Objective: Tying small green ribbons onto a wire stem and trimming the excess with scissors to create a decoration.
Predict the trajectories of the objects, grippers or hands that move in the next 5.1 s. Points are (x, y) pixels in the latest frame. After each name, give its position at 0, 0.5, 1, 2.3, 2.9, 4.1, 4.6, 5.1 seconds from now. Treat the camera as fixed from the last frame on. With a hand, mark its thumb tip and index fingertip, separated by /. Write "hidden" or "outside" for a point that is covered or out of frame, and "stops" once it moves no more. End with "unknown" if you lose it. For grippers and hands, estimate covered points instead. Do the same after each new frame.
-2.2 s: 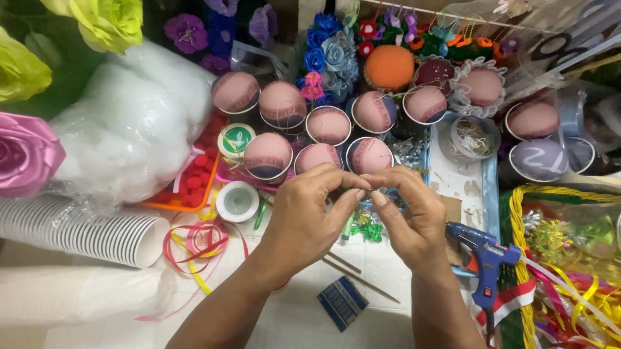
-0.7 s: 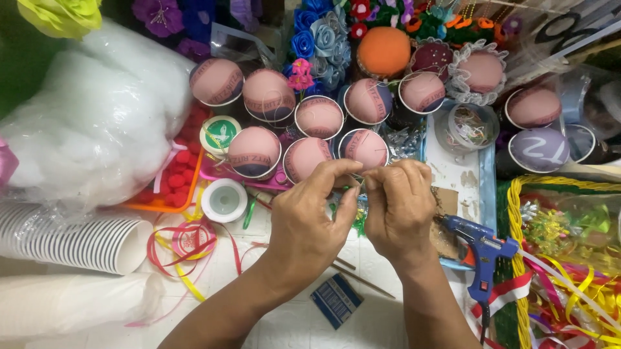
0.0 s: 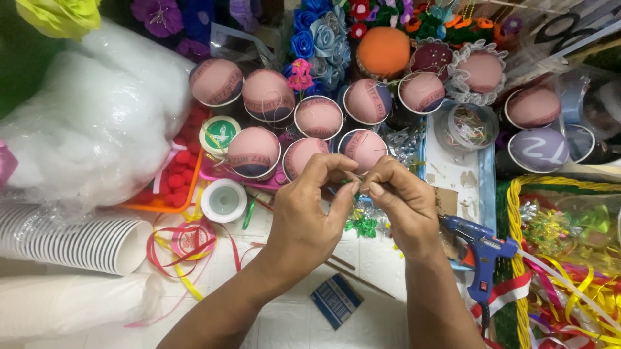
thin wire with small green ribbon: (359, 179) (374, 185) (377, 182) (372, 188) (359, 190) (346, 189) stops
left hand: (353, 181)/(356, 165) (366, 184)/(371, 178) (372, 192)/(378, 184) (369, 191)/(369, 182) (348, 173)/(356, 179) (305, 144)/(313, 151) (314, 149)/(320, 162) (321, 152)/(327, 161)
right hand: (373, 183)/(364, 192) (384, 185)/(374, 192) (384, 184)/(373, 190) (382, 186)/(371, 195) (379, 187)/(370, 195) (356, 202)/(345, 203) (361, 208)/(352, 213) (369, 204)/(357, 202)

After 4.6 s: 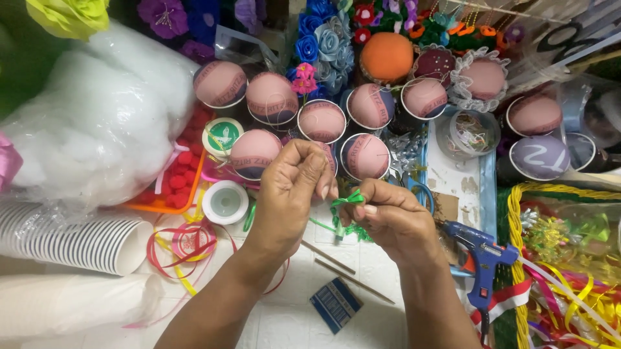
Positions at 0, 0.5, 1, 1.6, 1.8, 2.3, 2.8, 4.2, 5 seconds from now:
thin wire with small green ribbon: (349, 199) (351, 197) (353, 192) (358, 206) (363, 215) (369, 228) (369, 198) (356, 187) (360, 182)
left hand: (319, 152)/(325, 165) (327, 155)/(332, 164) (331, 164)/(336, 174) (350, 176)/(350, 164) (369, 199)/(366, 187) (369, 207)/(378, 204) (365, 191)/(371, 187) (351, 180)/(352, 174) (357, 178)/(354, 177)
right hand: (365, 211)/(356, 217) (372, 208)/(361, 206) (379, 201)/(371, 202) (391, 202)/(380, 205) (408, 203)/(399, 210) (394, 178)/(380, 173) (378, 201)/(374, 207) (360, 199)/(357, 204) (388, 190)/(365, 182)

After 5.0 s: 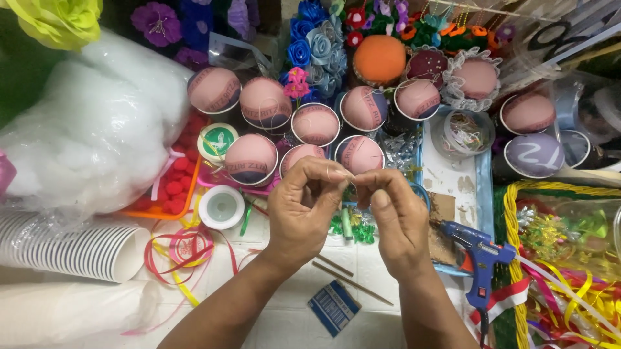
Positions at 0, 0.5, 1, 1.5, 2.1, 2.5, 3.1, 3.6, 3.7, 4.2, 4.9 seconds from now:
thin wire with small green ribbon: (351, 184) (359, 190) (369, 202) (372, 207) (352, 204) (346, 205) (354, 203) (355, 199) (353, 201) (347, 193) (346, 189)
left hand: (347, 180)/(345, 180) (352, 188)/(347, 183) (360, 203)/(356, 195) (348, 195)/(345, 189) (330, 177)/(327, 173) (327, 169)/(324, 162) (348, 212)/(361, 205) (353, 208)/(362, 209) (352, 207)/(360, 210) (341, 198)/(350, 202) (346, 193)/(351, 197)
right hand: (379, 192)/(356, 185) (383, 190)/(377, 199) (404, 183)/(401, 187) (407, 183)/(406, 187) (380, 187)/(379, 194) (380, 191)/(378, 195) (373, 200)/(368, 216) (363, 189)/(356, 196) (361, 187)/(354, 195) (356, 186)/(340, 185) (358, 188)/(346, 183)

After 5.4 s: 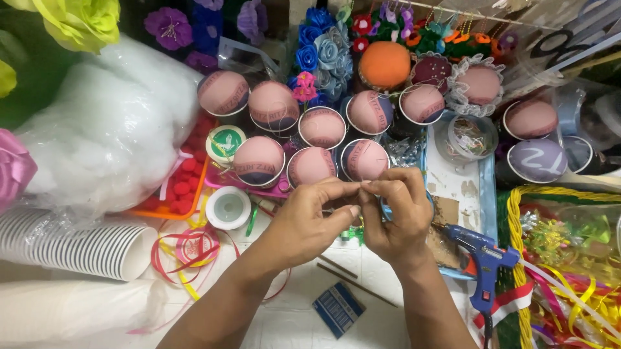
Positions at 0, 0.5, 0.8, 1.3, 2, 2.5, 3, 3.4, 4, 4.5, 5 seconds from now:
thin wire with small green ribbon: (361, 191) (360, 193) (369, 196) (365, 189) (347, 179) (324, 175) (327, 178) (356, 201) (349, 227) (332, 232) (335, 243)
left hand: (353, 210)/(373, 190) (351, 194)/(354, 173) (352, 197)/(362, 192) (373, 208)/(369, 201) (337, 168)/(335, 174) (291, 144)/(290, 156) (292, 143)/(296, 154) (353, 194)/(356, 170) (340, 237)/(341, 215) (331, 238)/(327, 219) (328, 257)/(334, 231)
right hand: (368, 185)/(365, 184) (376, 193)/(372, 196) (380, 193)/(378, 193) (375, 192)/(374, 193) (371, 193)/(363, 188) (373, 201)/(358, 197) (382, 206)/(369, 206) (396, 212)/(378, 210) (384, 223)/(369, 223) (360, 273)/(338, 281) (385, 239)/(371, 234)

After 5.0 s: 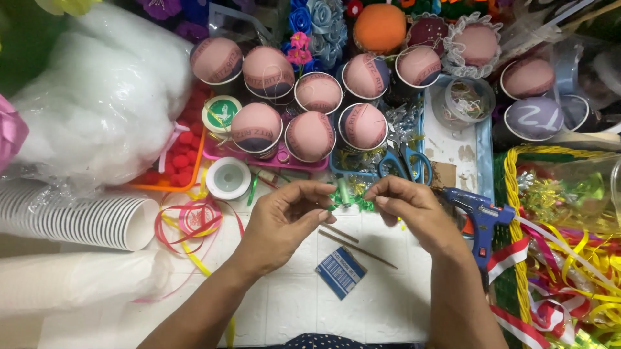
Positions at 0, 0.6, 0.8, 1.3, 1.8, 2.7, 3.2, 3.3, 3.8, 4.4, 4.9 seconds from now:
thin wire with small green ribbon: (335, 204) (343, 200) (348, 214) (339, 210) (338, 207) (331, 197) (352, 208) (356, 207) (360, 207) (355, 208) (355, 208)
scissors with blue and black handles: (402, 151) (402, 151) (402, 151) (402, 151) (403, 157) (440, 217) (376, 274) (378, 269) stops
left hand: (329, 215)/(334, 190) (335, 214)/(342, 193) (341, 224)/(349, 200) (330, 217)/(335, 208) (334, 210)/(339, 200) (329, 197)/(327, 189) (350, 206)/(347, 200) (353, 208)/(351, 201) (359, 206)/(357, 199) (353, 206)/(351, 200) (353, 208)/(350, 201)
right hand: (384, 199)/(370, 195) (355, 202)/(345, 207) (362, 198)/(350, 205) (361, 206)/(355, 215) (400, 174)/(408, 161) (445, 246)/(447, 228) (381, 299)/(369, 302) (381, 295)/(367, 293) (379, 289)/(372, 290) (378, 289)/(380, 293) (384, 289)/(374, 291)

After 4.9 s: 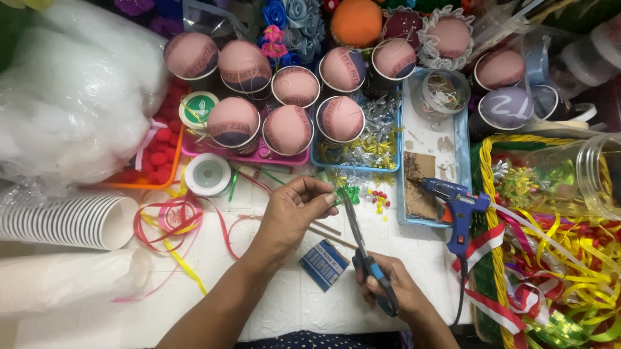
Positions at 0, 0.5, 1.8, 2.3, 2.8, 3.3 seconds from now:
thin wire with small green ribbon: (336, 198) (330, 192) (340, 215) (326, 204) (322, 192) (314, 160)
scissors with blue and black handles: (363, 254) (395, 173) (383, 228) (380, 227) (370, 250) (370, 261)
left hand: (334, 198)/(331, 191) (332, 182)/(331, 175) (341, 211)/(342, 203) (335, 211)/(342, 199) (314, 188)/(326, 181) (305, 156)/(308, 151)
right hand: (367, 277)/(359, 280) (402, 213)/(408, 205) (404, 255)/(377, 262) (403, 255)/(373, 263) (397, 269)/(362, 282) (405, 276)/(361, 303)

